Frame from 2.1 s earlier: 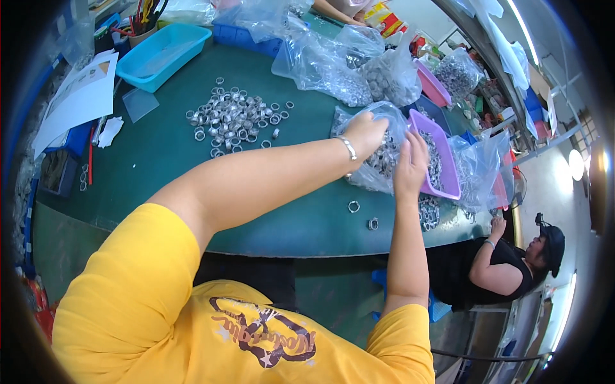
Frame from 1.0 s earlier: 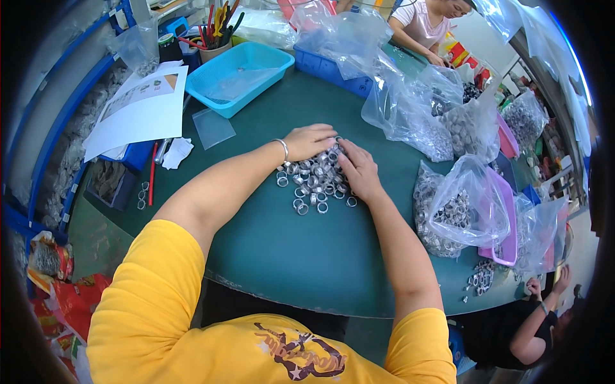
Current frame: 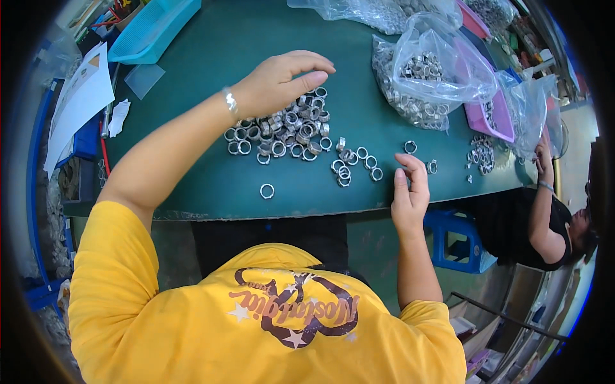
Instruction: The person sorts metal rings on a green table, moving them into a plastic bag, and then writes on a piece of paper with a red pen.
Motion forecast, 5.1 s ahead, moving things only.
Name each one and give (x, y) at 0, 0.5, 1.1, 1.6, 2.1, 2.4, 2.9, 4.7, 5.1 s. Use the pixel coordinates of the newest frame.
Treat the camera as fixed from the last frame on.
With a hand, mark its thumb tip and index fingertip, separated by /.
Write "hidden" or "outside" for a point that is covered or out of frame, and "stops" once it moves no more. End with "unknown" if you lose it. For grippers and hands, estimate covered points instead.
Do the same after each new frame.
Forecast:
handful of metal rings: (354, 163) (356, 165) (346, 166) (347, 188) (323, 222) (324, 222) (324, 226) stops
left hand: (322, 83)/(328, 83) (336, 222)/(344, 229) (332, 218)/(340, 223) (331, 204)/(347, 208) (319, 199)/(341, 201) (319, 200)/(341, 202) (314, 201)/(341, 204) (316, 203)/(340, 210) (317, 203)/(340, 209)
right hand: (393, 172)/(394, 156) (365, 168)/(373, 154) (357, 163)/(351, 154) (343, 197)/(353, 186) (333, 166)/(331, 145) (315, 171)/(319, 153) (300, 154)/(295, 128) (349, 169)/(353, 158) (341, 160)/(335, 132)

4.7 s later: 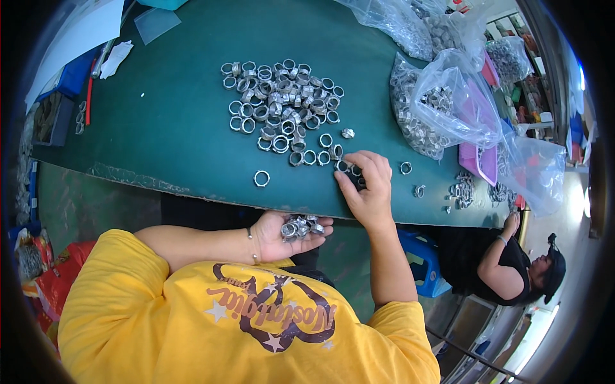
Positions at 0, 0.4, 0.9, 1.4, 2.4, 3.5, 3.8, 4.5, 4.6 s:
handful of metal rings: (301, 227) (300, 226) (302, 227) (305, 225) (393, 61) hidden hidden hidden hidden
silver metal ring: hidden hidden hidden hidden hidden hidden (255, 244) (364, 167) (352, 166)
left hand: (301, 200)/(324, 212) (302, 200)/(324, 212) (302, 200)/(324, 211) (304, 198)/(325, 205) (413, 45)/(419, 56) (274, 201)/(288, 206) (254, 202)/(267, 208) (424, 126)/(409, 102) (371, 153)/(360, 137)
right hand: (344, 175)/(352, 164) (339, 163)/(342, 134) (336, 161)/(334, 144) (310, 191)/(313, 174) (385, 143)/(391, 125) (302, 159)/(307, 152) (261, 245)/(262, 240) (346, 168)/(368, 167) (330, 165)/(358, 164)

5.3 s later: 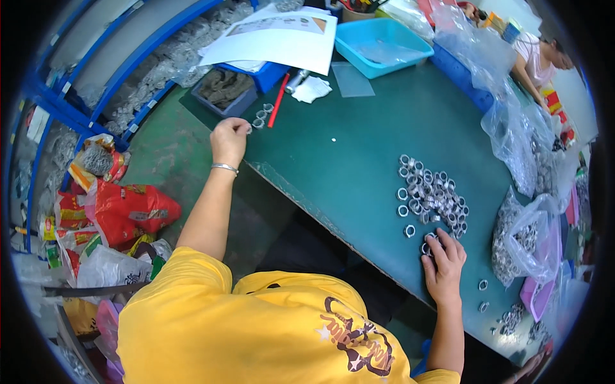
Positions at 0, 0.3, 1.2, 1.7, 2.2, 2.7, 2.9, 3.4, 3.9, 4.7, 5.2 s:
pile of metal rings: (432, 194) (432, 194) (432, 194) (432, 194) (432, 194) (432, 194) (432, 194) (432, 194) (431, 190) (438, 216) (438, 216)
handful of metal rings: (430, 246) (433, 251) (432, 256) (406, 279) (385, 293) (378, 296) (384, 294) (381, 293) (378, 295) (369, 293) (369, 293)
left hand: (244, 124)/(241, 124) (231, 118)/(231, 114) (394, 295)/(394, 301) (397, 278)/(407, 288) (394, 276)/(407, 287) (393, 276)/(405, 284) (392, 274)/(406, 288) (389, 272)/(403, 287) (387, 271)/(402, 288) (383, 270)/(396, 290) (384, 269)/(396, 290)
right hand: (425, 259)/(431, 239) (466, 267)/(470, 257) (436, 268)/(442, 257) (401, 286)/(410, 283) (414, 240)/(423, 227) (383, 281)/(387, 274) (417, 219)/(415, 205) (388, 240)/(393, 224) (406, 203)/(412, 180) (466, 265)/(473, 251) (464, 269)/(469, 269)

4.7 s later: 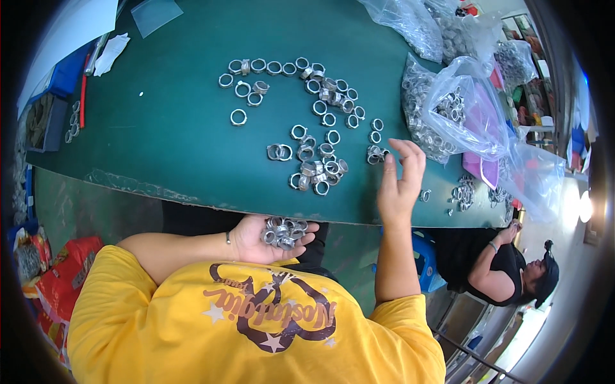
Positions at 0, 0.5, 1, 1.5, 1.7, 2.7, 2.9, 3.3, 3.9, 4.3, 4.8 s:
handful of metal rings: (283, 231) (284, 231) (285, 230) (290, 231) (289, 231) (302, 232) (321, 227) (479, 170) hidden hidden hidden
left hand: (284, 202)/(310, 216) (284, 200)/(310, 216) (283, 200)/(311, 215) (288, 201)/(314, 216) (287, 200)/(313, 215) (302, 202)/(325, 213) (323, 205)/(341, 210) (481, 138)/(485, 158) (428, 134)/(431, 143) (314, 227)/(321, 237) (316, 203)/(333, 215)
right hand: (383, 160)/(386, 142) (384, 163)/(390, 162) (365, 154)/(381, 133) (357, 142)/(360, 127) (349, 141)/(354, 131) (334, 197)/(338, 182) (314, 234)/(323, 228) (472, 171)/(477, 176) (358, 165)/(354, 152) (330, 153)/(334, 132) (328, 189)/(333, 174)

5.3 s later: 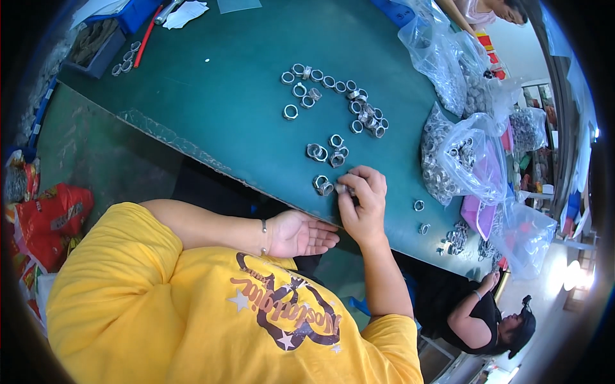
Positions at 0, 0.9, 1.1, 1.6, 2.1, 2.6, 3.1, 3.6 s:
pile of metal rings: (336, 113) (336, 113) (336, 113) (336, 113) (331, 101) (302, 89) stops
handful of metal rings: (347, 191) (303, 229) (303, 229) (291, 230) stops
left hand: (322, 211)/(335, 227) (312, 204)/(329, 217) (311, 205)/(328, 219) (304, 205)/(321, 215) stops
right hand: (342, 193)/(340, 174) (334, 171)/(343, 157) (337, 155)/(342, 135) (300, 217)/(293, 205) (340, 119)/(342, 100) (384, 189)/(390, 171) (360, 198)/(371, 180) (347, 196)/(350, 185)

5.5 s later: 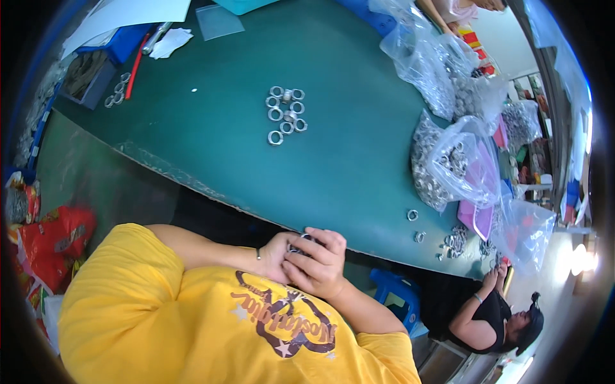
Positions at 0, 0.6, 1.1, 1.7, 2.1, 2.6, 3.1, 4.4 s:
handful of metal rings: (300, 246) (437, 196) hidden hidden hidden hidden hidden hidden
handful of metal rings: hidden hidden hidden hidden (301, 129) (314, 128) (310, 124) (418, 144)
silver metal ring: (275, 114) (275, 114) (275, 114) (275, 114) (275, 114) (276, 114) (247, 128) (214, 106)
left hand: (306, 234)/(319, 239) (441, 177)/(449, 185) (474, 108)/(471, 116) (190, 134)/(196, 130) (196, 145)/(202, 140) (263, 142)/(274, 121) (244, 133)/(241, 130) (199, 138)/(202, 135)
right hand: (288, 260)/(291, 252) (443, 200)/(449, 199) (492, 170)/(487, 167) (296, 142)/(299, 134) (278, 142)/(297, 118) (303, 131)/(312, 111) (299, 124)/(307, 115) (408, 141)/(415, 130)

